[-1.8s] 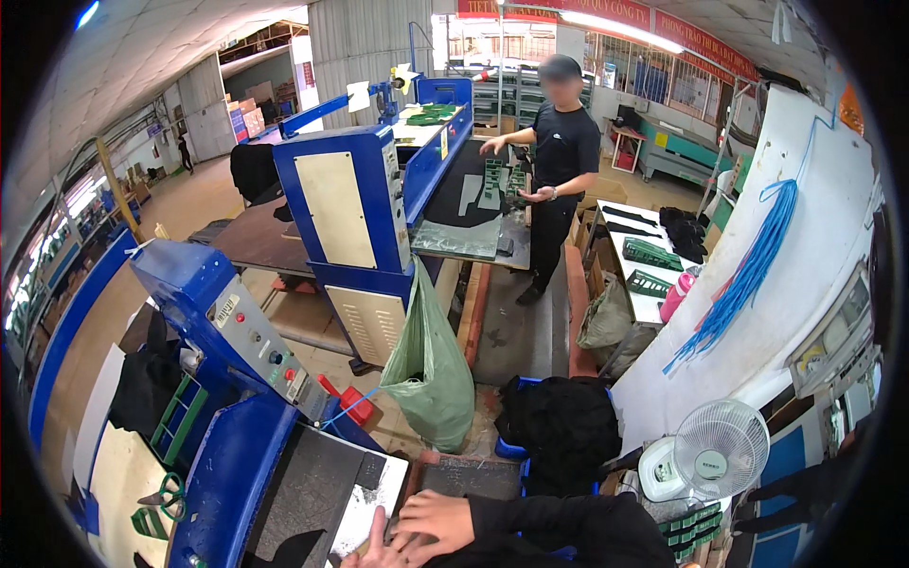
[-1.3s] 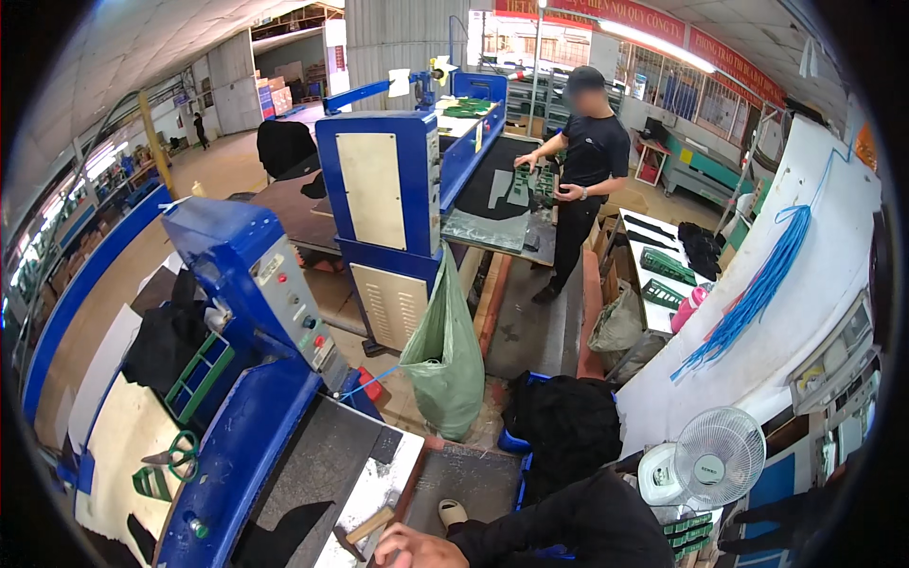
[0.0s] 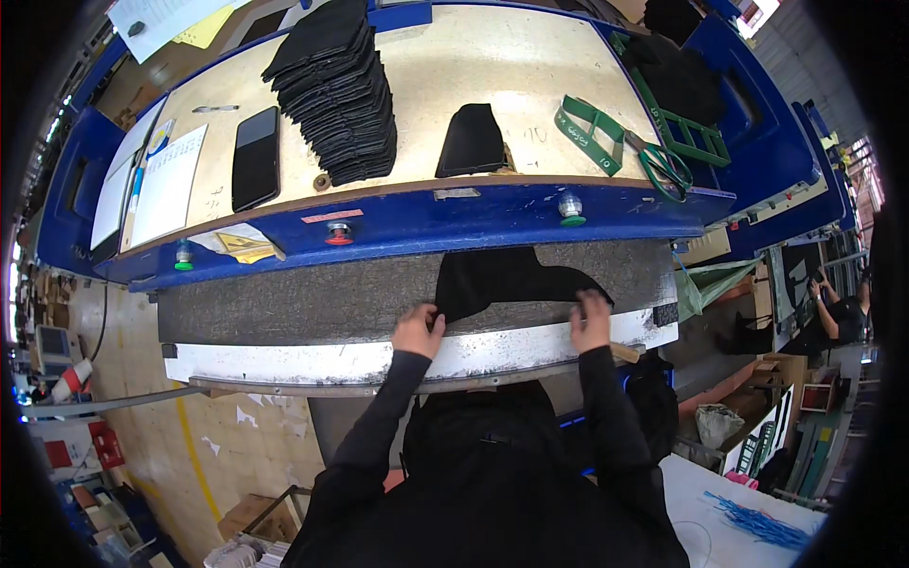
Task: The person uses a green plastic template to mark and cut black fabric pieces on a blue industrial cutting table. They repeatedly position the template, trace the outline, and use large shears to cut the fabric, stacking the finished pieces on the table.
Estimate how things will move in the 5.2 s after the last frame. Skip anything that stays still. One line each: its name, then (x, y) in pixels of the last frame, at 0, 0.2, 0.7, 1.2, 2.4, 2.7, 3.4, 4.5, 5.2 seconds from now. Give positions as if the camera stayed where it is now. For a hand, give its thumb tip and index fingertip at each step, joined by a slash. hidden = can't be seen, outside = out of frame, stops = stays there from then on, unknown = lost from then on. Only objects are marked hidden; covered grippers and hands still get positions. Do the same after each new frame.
green cutting template: (589, 135) (589, 135) (589, 135) (589, 135) (583, 125) (588, 110) (437, 345) stops
large irregular black fabric piece: (508, 280) (504, 280) (503, 283) (498, 299) stops
left hand: (441, 318)/(431, 310) (443, 311)/(433, 306) (413, 302)/(415, 290) (476, 359)/(472, 354) (468, 401)/(458, 406) (459, 400)/(454, 404) (428, 356)/(419, 332) stops
right hand: (575, 310)/(580, 293) (600, 294)/(608, 281) (599, 291)/(604, 290) (654, 171)/(658, 147) (575, 153)/(589, 106) (583, 129)/(599, 94) (464, 354)/(462, 311) (482, 355)/(484, 345) (485, 352)/(487, 346)

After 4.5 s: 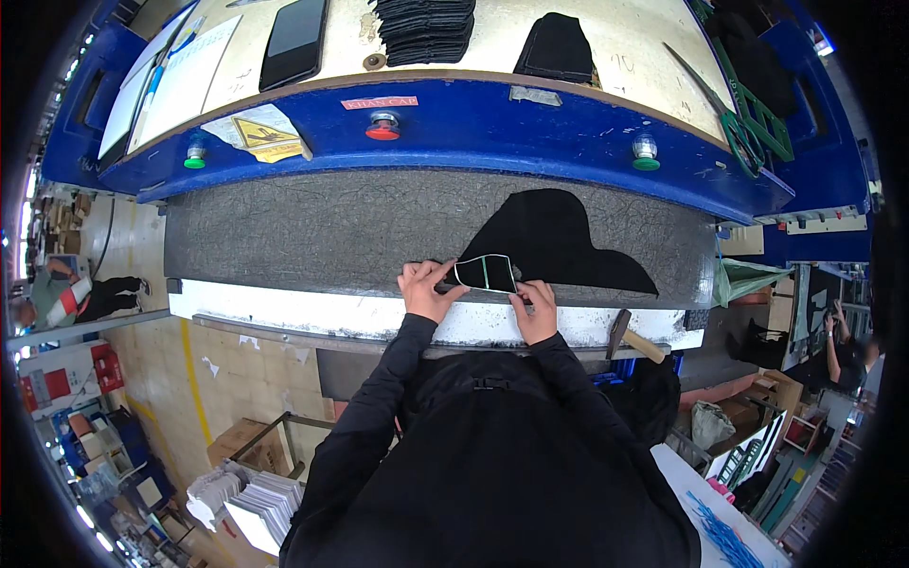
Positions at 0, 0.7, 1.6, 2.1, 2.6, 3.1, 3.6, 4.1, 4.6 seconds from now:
green cutting template: (486, 273) (484, 275) (478, 264) (481, 242) (481, 242) (461, 226) (458, 239) (475, 259) (492, 264)
grey sliding cutting board with white edge: (426, 256) (426, 256) (426, 256) (435, 255) (426, 225) (420, 233) (420, 249) (434, 252) (434, 252)
left hand: (465, 291)/(455, 263) (460, 287)/(454, 263) (457, 288)/(455, 264) (439, 283)/(438, 265) (440, 279)/(437, 274) (448, 288)/(439, 293) (449, 308)/(440, 313) (466, 272)/(463, 252) (464, 270)/(461, 250)
right hand: (513, 298)/(517, 287) (516, 295)/(520, 289) (520, 303)/(521, 286) (540, 284)/(539, 273) (554, 232)/(555, 228) (483, 232)/(483, 195) (510, 267)/(517, 229) (505, 291)/(513, 252) (505, 287)/(514, 257)

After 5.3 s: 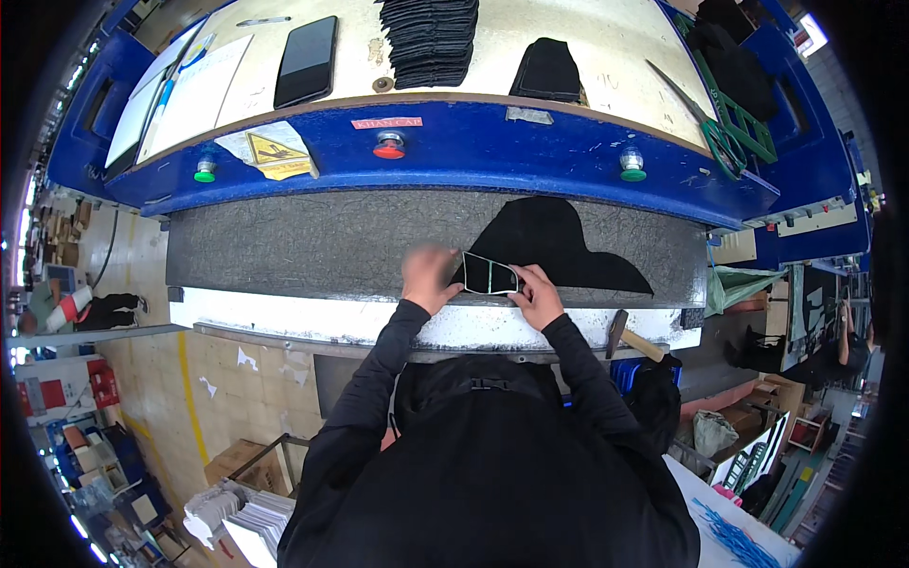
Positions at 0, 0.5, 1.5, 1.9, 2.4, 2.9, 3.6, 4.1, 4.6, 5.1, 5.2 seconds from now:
green cutting template: (490, 275) (486, 279) (488, 266) (488, 267) (488, 263) (490, 263) (499, 211) (499, 211) (499, 211) (499, 211) (489, 223)
grey sliding cutting board with white edge: (430, 267) (430, 267) (430, 267) (430, 267) (430, 267) (430, 267) (434, 241) (410, 221) (423, 219) (478, 252) (483, 220)
left hand: (459, 286)/(458, 254) (455, 276)/(458, 255) (464, 253)/(478, 236) (457, 276)/(466, 255) (463, 280)/(466, 255) (465, 283)/(466, 258) (445, 275)/(434, 282) (441, 246)/(433, 258) (439, 247)/(432, 258) (425, 276)/(407, 281) (427, 250)/(419, 261)
right hand: (513, 298)/(511, 268) (507, 297)/(511, 266) (503, 301)/(510, 272) (503, 302)/(511, 271) (503, 300)/(512, 274) (507, 305)/(513, 277) (631, 187)/(614, 198) (538, 258)/(544, 259) (521, 278)/(531, 270) (493, 291)/(499, 289) (467, 260)/(475, 244)

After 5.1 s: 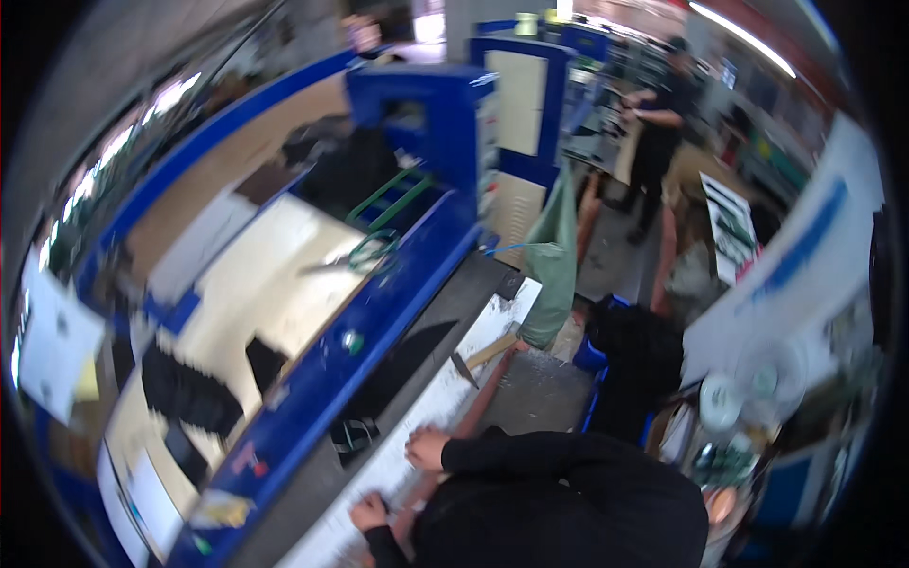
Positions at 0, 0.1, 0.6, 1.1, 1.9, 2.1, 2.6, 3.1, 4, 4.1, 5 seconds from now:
green cutting template: (358, 435) (349, 438) (355, 434) (345, 449) (403, 407) (408, 397) (407, 386) (412, 406) (446, 378) stops
large irregular black fabric piece: (391, 381) (391, 381) (391, 381) (391, 381) (375, 401) (369, 414) (368, 414) (377, 411) (394, 412) stops
small black fabric cutout: hidden hidden hidden hidden hidden (355, 436) (416, 482) (430, 496) (353, 556) (370, 527) hidden
grey sliding cutting board with white edge: (384, 447) (365, 428) (426, 485) stops
left hand: (374, 491)/(372, 503) (357, 478)/(363, 487) (332, 462)/(338, 462) (349, 464)/(349, 467) (383, 432)/(374, 427) (352, 441)/(343, 440) (417, 486)/(412, 488) (427, 500)/(427, 506) (336, 549)/(339, 550) (362, 520)/(362, 520) (442, 408)/(426, 395)
right hand: (411, 460)/(415, 454) (375, 462)/(369, 449) (374, 462)/(367, 453) (367, 476)/(367, 467) (412, 419)/(412, 406) (414, 401)/(412, 391) (416, 374)/(400, 367) (418, 391)/(415, 386) (460, 359)/(461, 357) (461, 362)/(464, 362) (477, 364)/(476, 358)

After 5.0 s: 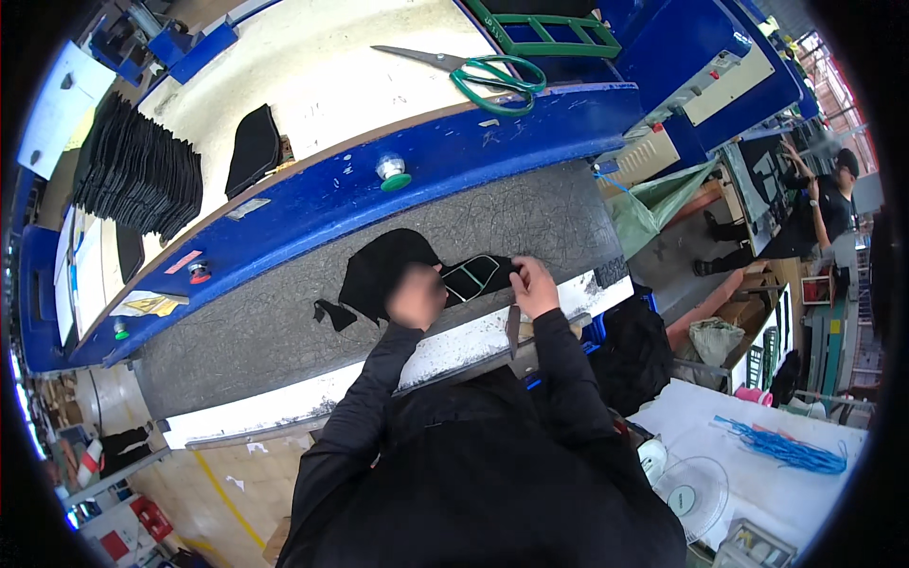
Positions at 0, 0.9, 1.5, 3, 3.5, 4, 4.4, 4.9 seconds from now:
green cutting template: (470, 277) (501, 276) (501, 276) hidden hidden (494, 210) (480, 235) (519, 212)
small black fabric cutout: hidden hidden hidden (366, 305) (360, 292) (389, 314) (404, 335) (398, 334)
grey sliding cutting board with white edge: (384, 327) (384, 327) (384, 327) (343, 278) (346, 265) (310, 320) (284, 335) (413, 292)
left hand: (446, 295)/(438, 271) (473, 279)/(474, 258) (475, 281)/(473, 259) (364, 307)/(356, 285) (357, 294)/(347, 274) (391, 316)/(377, 302) (407, 338)/(395, 321) (402, 339)/(391, 321)
right hand: (511, 274)/(515, 266) (525, 287)/(531, 281) (524, 290)/(532, 287) (398, 244)/(404, 260) (432, 296)/(437, 280) (468, 309)/(470, 299) (473, 257)/(481, 212) (509, 217)/(511, 205)

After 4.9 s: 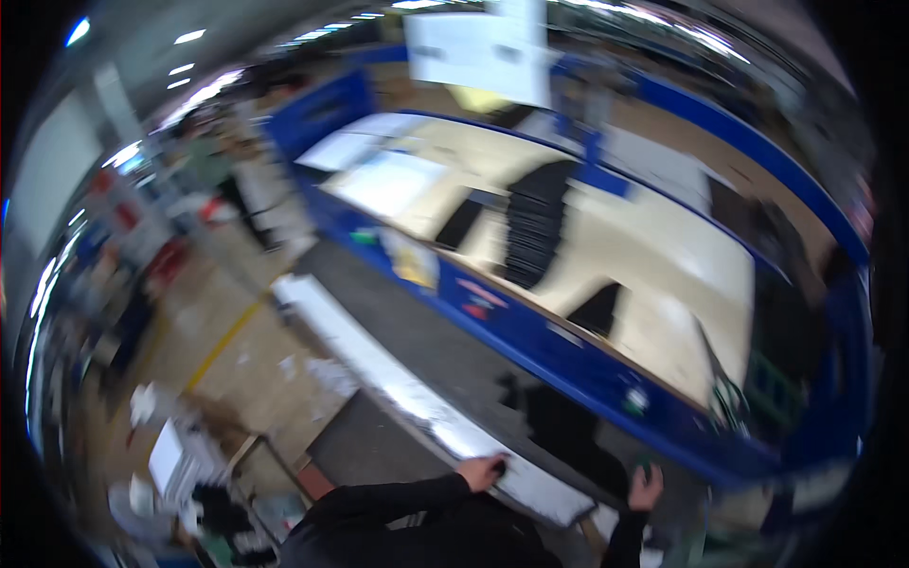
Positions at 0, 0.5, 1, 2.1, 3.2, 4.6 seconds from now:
green cutting template: (645, 473) (615, 564) (629, 519) (646, 502) (646, 502) (640, 491)
small black fabric cutout: (498, 467) (556, 462) (615, 451) (623, 519) (570, 532) (467, 473)
small black fabric cutout: (608, 473) (607, 477) (598, 459) (598, 532) (563, 538) (462, 477)
left hand: (498, 473)/(505, 456) (603, 480)/(610, 471) (612, 460)/(616, 448) (624, 503)/(642, 498) (583, 503)/(603, 516) (474, 456)/(469, 455)
right hand: (637, 471)/(645, 465) outside/(622, 563) (613, 516)/(638, 517) (627, 555)/(628, 545) (588, 546)/(591, 539) (620, 504)/(654, 485)

